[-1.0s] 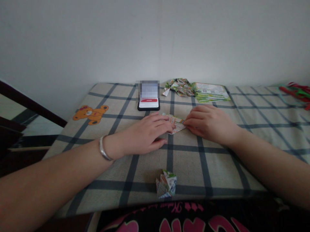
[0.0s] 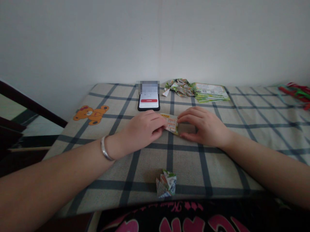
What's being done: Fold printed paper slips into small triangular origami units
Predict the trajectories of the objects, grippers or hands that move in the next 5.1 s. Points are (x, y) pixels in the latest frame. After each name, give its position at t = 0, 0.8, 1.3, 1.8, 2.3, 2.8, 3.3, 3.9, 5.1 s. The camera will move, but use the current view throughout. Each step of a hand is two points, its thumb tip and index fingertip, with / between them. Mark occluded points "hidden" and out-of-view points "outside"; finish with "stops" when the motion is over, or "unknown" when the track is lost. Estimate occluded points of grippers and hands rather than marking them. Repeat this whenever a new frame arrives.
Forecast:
colorful printed paper slip: (170, 123) (175, 126) (173, 125) (176, 125) (176, 125) (177, 126) (176, 125) (175, 125) (173, 124)
left hand: (162, 128)/(165, 128) (165, 128)/(166, 128) (161, 123)/(165, 111) (164, 137)/(172, 135) (165, 140)/(174, 134) (165, 140)/(175, 134) stops
right hand: (181, 135)/(178, 124) (187, 126)/(183, 125) (183, 125)/(184, 123) (184, 123)/(179, 113) (191, 128)/(184, 124) (190, 132)/(184, 131) (185, 129)/(184, 130) (181, 125)/(180, 125) (181, 129)/(178, 128)

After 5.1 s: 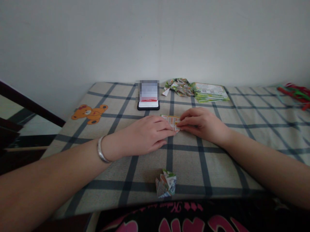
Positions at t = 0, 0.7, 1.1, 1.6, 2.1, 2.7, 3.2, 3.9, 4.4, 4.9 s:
colorful printed paper slip: (173, 124) (175, 123) (175, 123) (176, 123) (177, 123) (177, 123) (176, 123) (179, 126) (178, 130) (178, 134)
left hand: (166, 142)/(177, 134) (167, 143)/(177, 134) (168, 143)/(175, 134) (168, 143)/(176, 135) (168, 143)/(176, 135) (168, 143)/(175, 136) (166, 143)/(176, 136) (166, 137)/(175, 133) (165, 132)/(171, 130) (165, 137)/(174, 136)
right hand: (182, 128)/(178, 127) (182, 129)/(178, 128) (183, 135)/(176, 134) (187, 129)/(181, 131) (194, 124)/(190, 127) (196, 121)/(190, 123) (187, 125)/(181, 118) (187, 124)/(180, 120) (186, 130)/(178, 129) (185, 132)/(177, 127)

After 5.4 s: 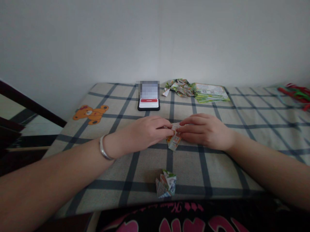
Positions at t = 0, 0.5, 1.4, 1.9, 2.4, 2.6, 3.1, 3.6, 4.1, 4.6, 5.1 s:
colorful printed paper slip: (175, 137) (175, 130) stops
left hand: (166, 137)/(173, 134) (169, 143)/(171, 133) (168, 139)/(168, 134) (171, 136)/(165, 134) (171, 132)/(168, 131) (170, 131)/(168, 130) (170, 134)/(174, 134) (168, 134)/(173, 134) (165, 132)/(168, 136) (161, 130)/(163, 139) (165, 130)/(171, 128)
right hand: (185, 139)/(180, 136) (180, 138)/(180, 137) (182, 136)/(180, 136) (181, 133)/(182, 134) (178, 130)/(181, 131) (178, 131)/(181, 131) (180, 129)/(179, 128) (182, 134)/(180, 136) (192, 131)/(189, 136) (200, 129)/(193, 137) (186, 133)/(180, 124)

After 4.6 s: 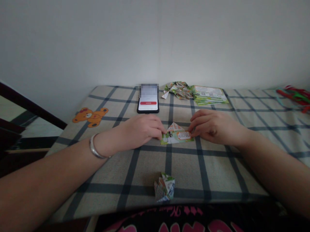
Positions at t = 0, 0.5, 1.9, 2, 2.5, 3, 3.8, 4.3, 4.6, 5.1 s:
colorful printed paper slip: (176, 134) (174, 134) (177, 129) (177, 129) (175, 132) (172, 129) (169, 137) (174, 130) stops
left hand: (159, 133)/(161, 142) (164, 133)/(169, 131) (166, 130)/(173, 133) (165, 131)/(173, 135) (168, 142)/(172, 136) (161, 132)/(167, 132) (162, 131)/(166, 136) (168, 142)/(169, 135) (167, 137)/(165, 135) (167, 135)/(163, 134)
right hand: (198, 131)/(191, 139) (184, 135)/(179, 127) (185, 129)/(185, 130) (186, 130)/(186, 131) (182, 136)/(182, 134) (182, 133)/(177, 128) (180, 141)/(176, 138) (179, 138)/(180, 136) (178, 137)/(178, 136) (179, 133)/(178, 134)

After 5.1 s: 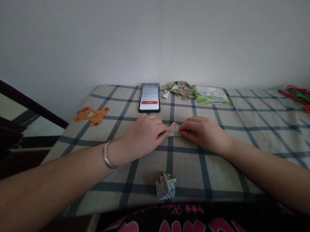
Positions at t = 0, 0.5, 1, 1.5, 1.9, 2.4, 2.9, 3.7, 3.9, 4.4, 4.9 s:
left hand: (169, 134)/(164, 134) (169, 133)/(165, 133) (169, 133)/(168, 129) (169, 135)/(171, 135) (164, 134)/(168, 137) (157, 133)/(162, 138) (157, 130)/(160, 138) (166, 138)/(171, 127) (165, 137)/(171, 121) (168, 138)/(171, 127) (167, 133)/(173, 132)
right hand: (181, 133)/(179, 133) (180, 132)/(180, 133) (181, 132)/(176, 131) (180, 137)/(175, 138) (186, 136)/(182, 140) (192, 135)/(188, 140) (197, 135)/(193, 140) (184, 136)/(179, 129) (182, 135)/(176, 128) (182, 135)/(179, 131) (182, 134)/(181, 132)

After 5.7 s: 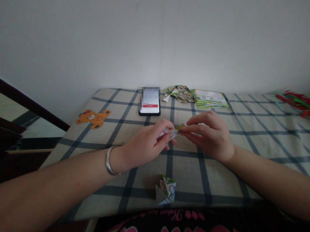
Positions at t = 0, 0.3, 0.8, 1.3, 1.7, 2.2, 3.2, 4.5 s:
colorful printed paper slip: (174, 132) (178, 133) (177, 134) (179, 133) (178, 134) (179, 131) (174, 123) (170, 127)
left hand: (171, 136)/(174, 134) (170, 139)/(174, 137) (169, 138)/(174, 138) (170, 138)/(175, 138) (169, 138)/(176, 138) (168, 135)/(173, 133) (165, 127)/(170, 119) (165, 134)/(173, 132)
right hand: (185, 134)/(182, 131) (183, 136)/(183, 135) (183, 137)/(182, 135) (182, 136)/(182, 134) (181, 136)/(179, 135) (182, 132)/(184, 128) (188, 128)/(184, 129) (178, 139)/(174, 134)

